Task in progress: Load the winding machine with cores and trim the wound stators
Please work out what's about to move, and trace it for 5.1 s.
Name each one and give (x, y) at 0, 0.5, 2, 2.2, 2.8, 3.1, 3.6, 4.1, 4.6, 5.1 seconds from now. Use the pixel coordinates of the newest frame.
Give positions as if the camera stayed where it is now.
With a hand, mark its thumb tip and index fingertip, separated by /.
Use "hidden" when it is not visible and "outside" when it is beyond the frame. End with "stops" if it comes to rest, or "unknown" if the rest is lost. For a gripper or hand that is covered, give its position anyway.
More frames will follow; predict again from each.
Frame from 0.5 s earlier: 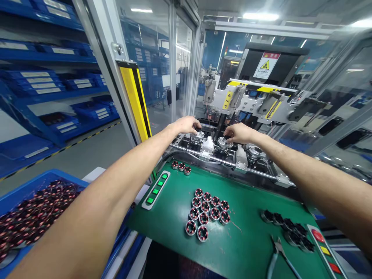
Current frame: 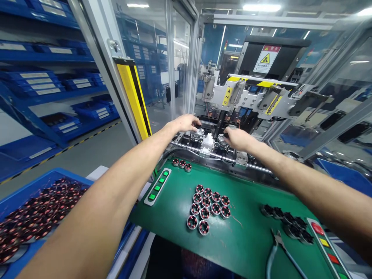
black unwound stator core: (267, 210) (267, 210) (290, 203) (303, 190) (261, 137) (254, 137) (256, 138) (257, 139) (260, 143) (258, 146)
black unwound stator core: (277, 213) (277, 213) (347, 222) outside (305, 148) (303, 148) (301, 148) (297, 155) (299, 156) (299, 159)
left hand: (199, 131)/(200, 126) (197, 129)/(198, 128) (302, 216)/(298, 201) (317, 204)/(309, 190) (270, 141)/(266, 137) (260, 142)/(257, 138) (261, 144)/(258, 139) (261, 142)/(258, 139) (254, 143)/(253, 137) (211, 136)/(209, 129)
right hand: (223, 141)/(222, 135) (224, 142)/(223, 137) (326, 225)/(317, 207) (366, 218)/(354, 200) (291, 151)/(291, 146) (287, 151)/(287, 147) (292, 153)/(284, 145) (284, 159)/(282, 146) (285, 156)/(285, 150) (283, 159)/(283, 146)

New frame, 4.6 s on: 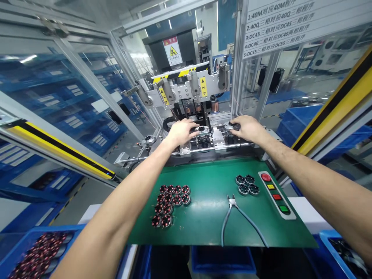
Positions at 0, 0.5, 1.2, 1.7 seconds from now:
left hand: (195, 131)/(195, 125) (156, 142)/(154, 136) (139, 193)/(141, 195) (169, 240)/(162, 218)
right hand: (230, 129)/(229, 123) (228, 133)/(225, 121) (234, 135)/(229, 125) (293, 223)/(293, 199)

